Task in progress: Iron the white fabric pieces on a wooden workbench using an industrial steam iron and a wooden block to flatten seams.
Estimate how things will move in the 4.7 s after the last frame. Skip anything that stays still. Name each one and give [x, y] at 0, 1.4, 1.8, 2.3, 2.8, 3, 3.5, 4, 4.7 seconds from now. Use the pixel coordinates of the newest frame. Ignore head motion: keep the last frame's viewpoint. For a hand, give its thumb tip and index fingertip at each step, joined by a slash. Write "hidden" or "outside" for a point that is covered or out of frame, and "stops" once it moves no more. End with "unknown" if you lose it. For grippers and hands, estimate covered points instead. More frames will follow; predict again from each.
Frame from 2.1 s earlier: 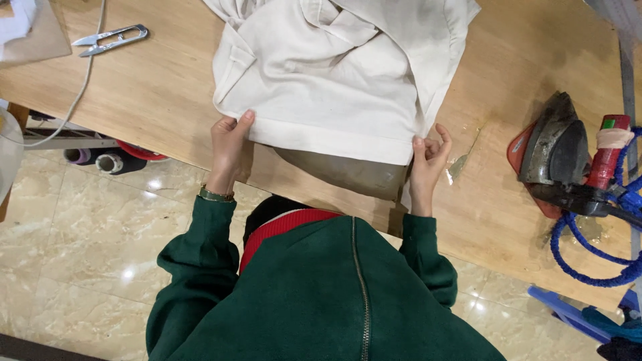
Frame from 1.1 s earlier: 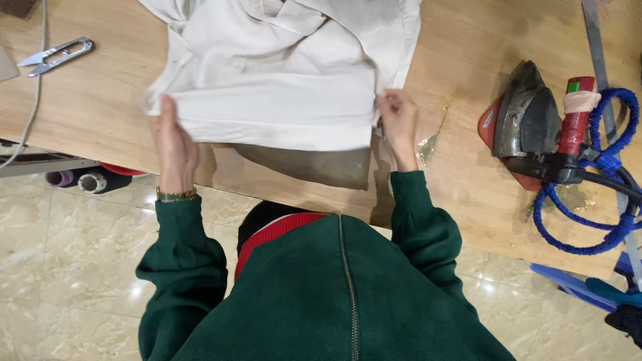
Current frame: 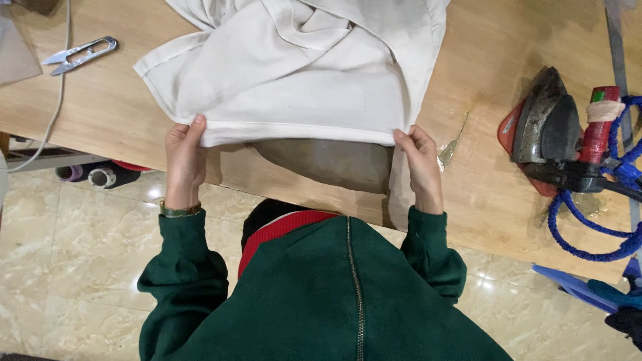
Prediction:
white fabric garment: [306, 68] [287, 72] [285, 83] [294, 81] [299, 83] [297, 81] [298, 81] [301, 80] [310, 84]
steam iron with red handle: [562, 132] [556, 125] [542, 136] [355, 162] [359, 161] [356, 163] [324, 157] [319, 151] [410, 169]
left hand: [202, 111]/[204, 111] [192, 117]/[194, 114] [188, 122]/[189, 124] [214, 127]/[210, 132] [214, 128]/[212, 135] [215, 129]/[212, 137] [209, 130]/[210, 138] [212, 133]/[214, 138] [217, 132]/[218, 135]
right hand: [395, 130]/[399, 138] [551, 159]/[592, 151] [562, 109]/[564, 115] [359, 162]/[382, 138] [359, 162]/[386, 150] [358, 164]/[386, 154] [326, 163]/[351, 140] [325, 157]/[352, 140] [412, 160]/[430, 162]

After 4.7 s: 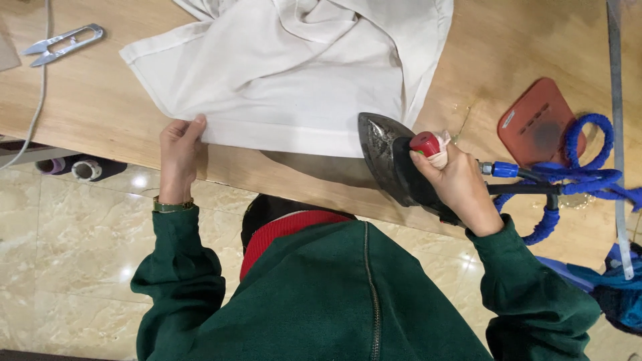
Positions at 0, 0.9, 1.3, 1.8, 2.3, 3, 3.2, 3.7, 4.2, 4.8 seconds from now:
white fabric garment: [301, 68] [325, 60] [335, 37] [324, 32] [342, 46] [338, 41] [336, 37] [323, 33] [315, 30] [312, 32]
steam iron with red handle: [409, 163] [443, 193] [465, 203] [471, 217] [467, 206] [420, 129] [390, 115] [371, 126] [373, 105] [317, 135]
left hand: [201, 120]/[202, 124] [234, 89]/[240, 87] [425, 13]/[419, 24] [458, 82]/[493, 80] [393, 194]/[404, 141] [214, 94]/[200, 89] [242, 99]/[221, 99] [207, 95]/[202, 107] [206, 92]/[200, 103] [196, 95]/[201, 100]
right hand: [409, 152]/[428, 154] [453, 191]/[467, 186] [482, 208]/[494, 194] [485, 219]/[494, 215] [479, 204]/[495, 198] [428, 119]/[456, 99] [384, 105]/[411, 79] [367, 131]/[386, 99] [367, 101]/[392, 74] [303, 155]/[324, 119]

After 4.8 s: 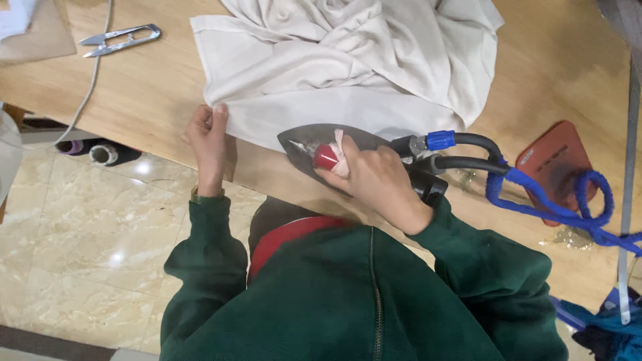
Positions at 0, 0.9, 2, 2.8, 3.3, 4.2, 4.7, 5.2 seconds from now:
white fabric garment: [346, 65] [351, 67] [345, 68] [352, 67] [354, 72] [373, 85] stops
steam iron with red handle: [336, 160] [401, 170] [389, 172] [379, 182] [449, 234] [576, 160] [580, 190] [577, 197]
left hand: [220, 106]/[225, 111] [226, 108]/[226, 119] [221, 102]/[224, 115] [225, 99]/[226, 112] [225, 97]/[222, 101] [194, 90]/[184, 78] unknown
right hand: [321, 178]/[345, 145] [394, 179]/[421, 156] [386, 188]/[408, 155] [373, 203]/[391, 174] [454, 236]/[466, 213] [623, 140]/[627, 127] [623, 179]/outside [617, 212]/outside

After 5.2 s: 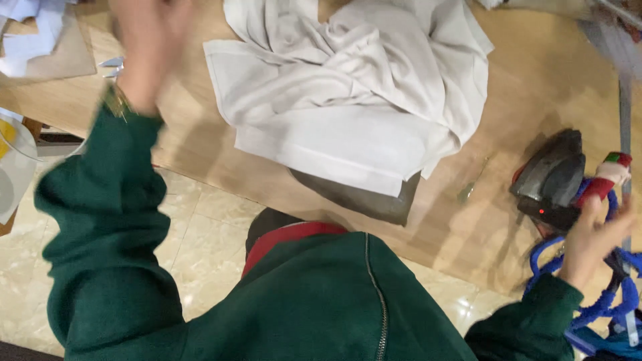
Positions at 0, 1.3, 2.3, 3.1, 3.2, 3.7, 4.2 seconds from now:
white fabric garment: [351, 80] [343, 98] [365, 110] [362, 104] [362, 98] [362, 114] [360, 116]
dark wooden block: [150, 25] [138, 158] [149, 170] stops
left hand: outside/[165, 1] [161, 151]/[129, 128] [292, 148]/[293, 133] [260, 151]/[269, 133] [259, 151]/[266, 133] [252, 153]/[255, 152] [297, 156]/[303, 150]
right hand: [596, 200]/[630, 194] [432, 154]/[429, 164] [426, 173]/[406, 154] [433, 180]/[441, 160] [415, 211]/[430, 187] [431, 210]/[431, 204] [418, 186]/[407, 173]

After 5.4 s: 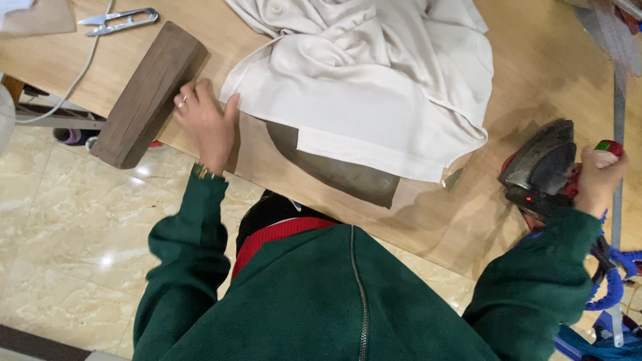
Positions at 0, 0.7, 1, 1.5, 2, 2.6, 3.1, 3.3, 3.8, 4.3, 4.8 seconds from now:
white fabric garment: [366, 78] [372, 73] [376, 74] [378, 73] [374, 72] [371, 71] [383, 72] stops
steam iron with red handle: [555, 172] [352, 146] [351, 148] [330, 141] [341, 148] [349, 152] [336, 157] [343, 162] [353, 173] [452, 234] [546, 254]
dark wooden block: [149, 94] [149, 94] [149, 94] [149, 94] [149, 94] [149, 94] [149, 94] [149, 94] [171, 96] [307, 119] [386, 160]
left hand: [240, 91]/[208, 85] [239, 106]/[227, 89] [236, 103]/[224, 91] [238, 104]/[225, 92] [238, 102]/[226, 89] [235, 99]/[225, 87] [227, 97]/[220, 83] [197, 83]/[188, 73] [206, 97]/[158, 61] [316, 141]/[299, 86] [384, 185]/[410, 148]
right hand: [591, 143]/[616, 144] [350, 159]/[369, 139] [358, 161]/[377, 145] [327, 156]/[350, 141] [338, 163]/[359, 150] [350, 158]/[373, 143] [335, 168]/[357, 152] [334, 173]/[356, 160] [350, 185]/[373, 173] [459, 232]/[472, 220] [572, 232]/[581, 246]

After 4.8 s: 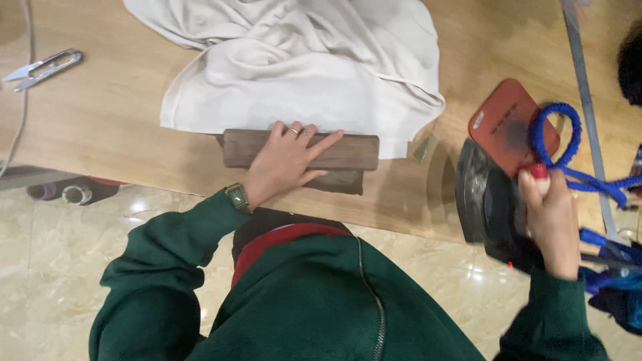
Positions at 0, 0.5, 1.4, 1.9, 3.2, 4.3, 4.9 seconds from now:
white fabric garment: [311, 60] [311, 60] [311, 60] [318, 60] [298, 86] stops
steam iron with red handle: [502, 206] [511, 113] [523, 118] stops
dark wooden block: [301, 150] [303, 131] [279, 122] [93, 119] [85, 105] stops
left hand: [329, 173]/[343, 130] [328, 151]/[343, 106] [308, 148]/[317, 93] [139, 113]/[84, 77] [156, 96]/[159, 97] [132, 85]/[138, 91] [121, 88]/[128, 89]
right hand: [524, 177]/[537, 189] [555, 72]/[555, 91] [518, 103]/[570, 86] [378, 159]/[394, 129] [453, 128]/[447, 125] [430, 135]/[430, 134] [430, 133]/[429, 132]

